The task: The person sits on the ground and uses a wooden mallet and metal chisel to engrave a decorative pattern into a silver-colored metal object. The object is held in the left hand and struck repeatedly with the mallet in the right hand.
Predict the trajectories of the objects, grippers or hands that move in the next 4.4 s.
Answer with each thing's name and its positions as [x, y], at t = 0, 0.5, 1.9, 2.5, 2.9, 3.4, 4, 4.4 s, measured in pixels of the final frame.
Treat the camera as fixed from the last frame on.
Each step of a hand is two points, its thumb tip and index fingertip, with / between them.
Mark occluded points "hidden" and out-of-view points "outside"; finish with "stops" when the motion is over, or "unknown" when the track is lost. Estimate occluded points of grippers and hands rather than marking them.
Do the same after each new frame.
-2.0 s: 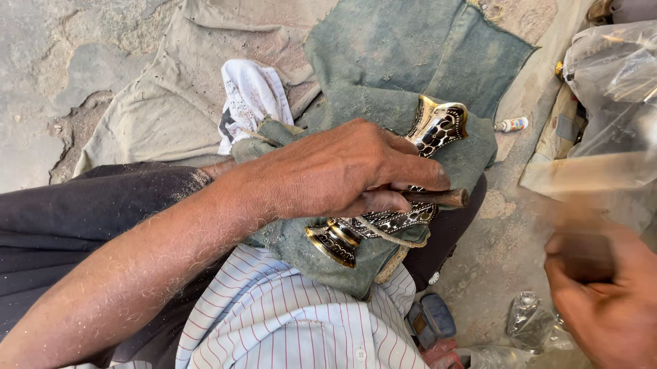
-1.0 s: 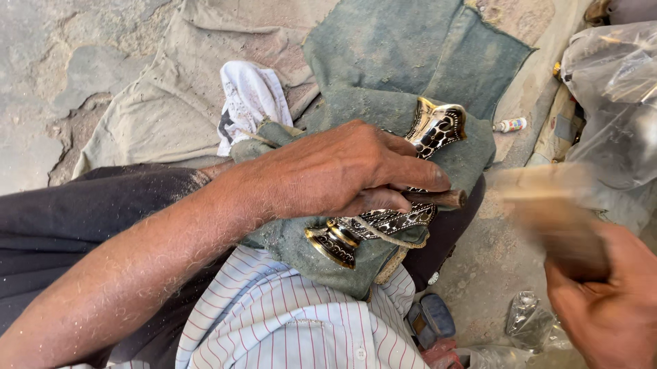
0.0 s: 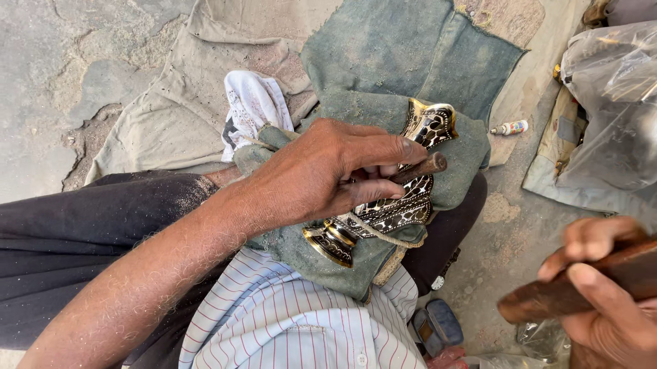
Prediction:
wooden mallet: [611, 277] [608, 277] [581, 226] [614, 253] [605, 227] [621, 290] [584, 180] [610, 164]
metal chisel: [413, 171] [409, 148] [412, 189] [416, 189] [411, 188] [416, 161] [409, 165] [405, 164]
left hand: [398, 202]/[424, 153] [398, 186]/[419, 142] [406, 209]/[439, 176] [401, 211]/[437, 175] [401, 209]/[433, 174] [402, 192]/[422, 153] [418, 184]/[444, 132] [433, 181]/[465, 126]
right hand: [571, 267]/[625, 222] [538, 286]/[569, 254] [525, 289]/[539, 261] [529, 283]/[542, 261] [528, 287]/[545, 270] [560, 274]/[581, 261] [608, 211]/[599, 195] [608, 219]/[597, 191]

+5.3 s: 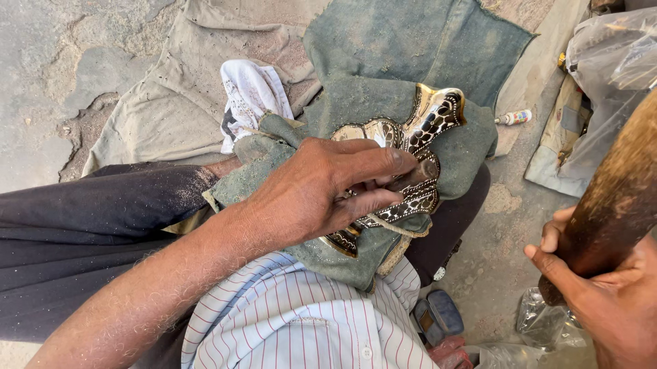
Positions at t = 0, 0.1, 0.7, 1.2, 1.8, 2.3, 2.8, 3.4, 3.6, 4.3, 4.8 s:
wooden mallet: [616, 200] [622, 201] [548, 203] [624, 202] [532, 198] [609, 203] [619, 214] [528, 221] [526, 217] [481, 215] [495, 216]
metal chisel: [409, 177] [405, 171] [415, 184] [413, 189] [410, 189] [412, 190] [410, 185] [417, 195] [417, 197] [316, 166] [329, 144]
engraved silver and black metal vase: [389, 174] [389, 174] [389, 174] [389, 174] [389, 174] [389, 174] [389, 174] [389, 174] [389, 174] [389, 174] [403, 194]
left hand: [438, 198]/[462, 140] [431, 193]/[452, 140] [407, 201]/[429, 166] [403, 208]/[424, 173] [400, 208]/[424, 170] [402, 209]/[426, 172] [398, 209]/[422, 174] [404, 212]/[432, 183] [401, 211]/[430, 181] [322, 196]/[321, 150] [338, 176]/[336, 134]
right hand: [540, 251]/[557, 221] [545, 249]/[563, 224] [589, 255]/[598, 225] [573, 261]/[580, 221] [555, 253]/[563, 224] [558, 258]/[574, 226] [562, 260]/[575, 251] [551, 253]/[568, 223] [552, 249]/[566, 211] [442, 250]/[454, 224] [419, 255]/[440, 225]

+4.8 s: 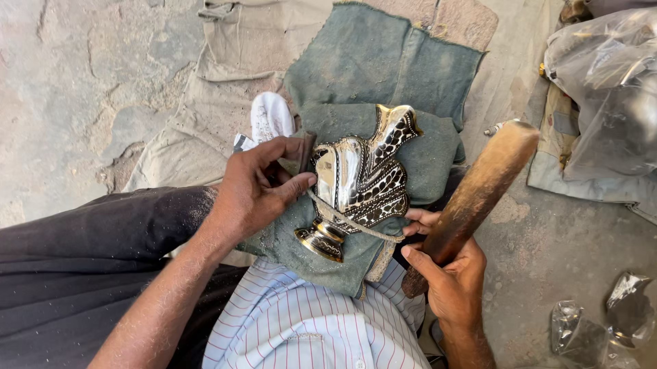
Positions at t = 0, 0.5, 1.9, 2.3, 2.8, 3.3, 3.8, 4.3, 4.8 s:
wooden mallet: [472, 205] [449, 234] [487, 227] [582, 205] [575, 172] [514, 216] [550, 173] [547, 91] [570, 59]
metal chisel: [304, 156] [316, 172] [337, 166] [413, 157] [421, 161] [362, 109] [380, 98] [386, 97] [393, 102]
engraved silver and black metal vase: [359, 184] [376, 193] [373, 184] stops
left hand: [314, 181]/[310, 147] [327, 197]/[323, 167] [341, 190]/[339, 161] [414, 184]/[411, 160] [418, 176]/[428, 151] [376, 143]/[368, 118] [383, 126]/[386, 85] [383, 124]/[396, 78] [384, 133]/[402, 85]
right hand: [408, 251]/[423, 221] [392, 246]/[406, 242] [420, 229]/[435, 225] [519, 246]/[552, 205] [525, 236]/[539, 228] [476, 235]/[484, 211] [486, 233]/[502, 199] [527, 166]/[539, 144] [536, 128]/[542, 96]

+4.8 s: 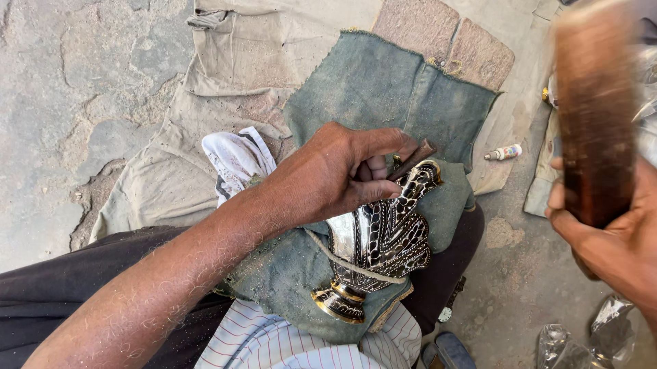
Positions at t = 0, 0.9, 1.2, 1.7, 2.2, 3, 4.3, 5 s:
wooden mallet: [597, 123] [538, 153] [527, 154] [526, 143] [622, 116] [523, 153] [556, 96] [535, 114]
metal chisel: [407, 164] [402, 156] [400, 157] [392, 155] [384, 147] [391, 152] [390, 146] [390, 144]
left hand: [394, 197]/[417, 147] [393, 189]/[406, 139] [395, 187]/[408, 140] [391, 183]/[396, 144] [387, 174]/[388, 134] [388, 183]/[390, 143] [389, 177]/[392, 132] [388, 176]/[388, 137]
right hand: [555, 190]/[563, 157] [562, 217]/[546, 187] [547, 208]/[536, 177] [556, 203]/[551, 174] [571, 190]/[575, 160] [577, 203]/[546, 183] [577, 180]/[581, 169] [553, 191]/[549, 170]

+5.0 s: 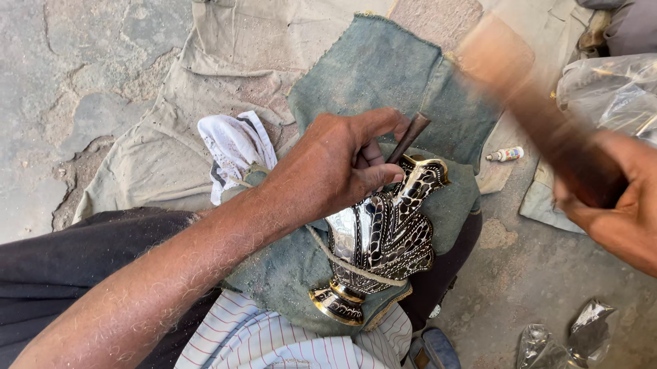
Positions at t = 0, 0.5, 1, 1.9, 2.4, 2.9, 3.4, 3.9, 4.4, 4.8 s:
wooden mallet: [549, 121] [531, 124] [611, 110] [579, 124] [555, 130] [570, 135] [558, 147] [623, 237] [620, 237] [608, 245]
metal chisel: [404, 142] [401, 145] [397, 145] [401, 147] [414, 145] [419, 148] [417, 153] [386, 149] [414, 177] [433, 198]
left hand: [399, 176]/[403, 134] [398, 177]/[403, 133] [395, 178]/[401, 136] [394, 182]/[400, 141] [407, 178]/[417, 130] [409, 181]/[425, 131] [409, 184]/[429, 128] [386, 183]/[392, 141] [404, 213]/[419, 167] [424, 229]/[441, 189]
right hand: [556, 202]/[556, 181] [553, 193]/[546, 164] [562, 194]/[550, 165] [575, 204]/[582, 173] [591, 206]/[592, 173] [571, 210]/[580, 187] [568, 213]/[579, 202] [601, 201]/[613, 200] [591, 212]/[621, 177] [524, 304]/[539, 258]

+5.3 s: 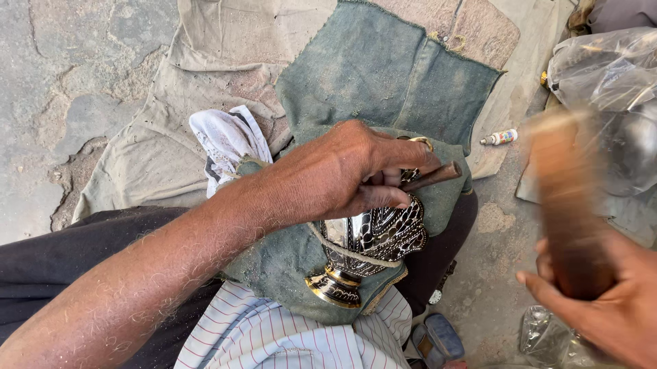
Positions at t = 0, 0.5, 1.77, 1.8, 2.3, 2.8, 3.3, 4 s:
wooden mallet: [570, 205] [561, 203] [572, 203] [613, 202] [623, 247] [626, 257] [624, 180] [568, 187]
left hand: [410, 209]/[435, 164] [415, 208]/[447, 164] [417, 206]/[449, 160] stops
right hand: [529, 278]/[546, 251] [526, 270]/[542, 246] [531, 256]/[550, 250] [530, 250]/[551, 245] [547, 246]/[565, 249] [553, 248]/[572, 245] [539, 241]/[559, 245] [541, 256]/[556, 235]

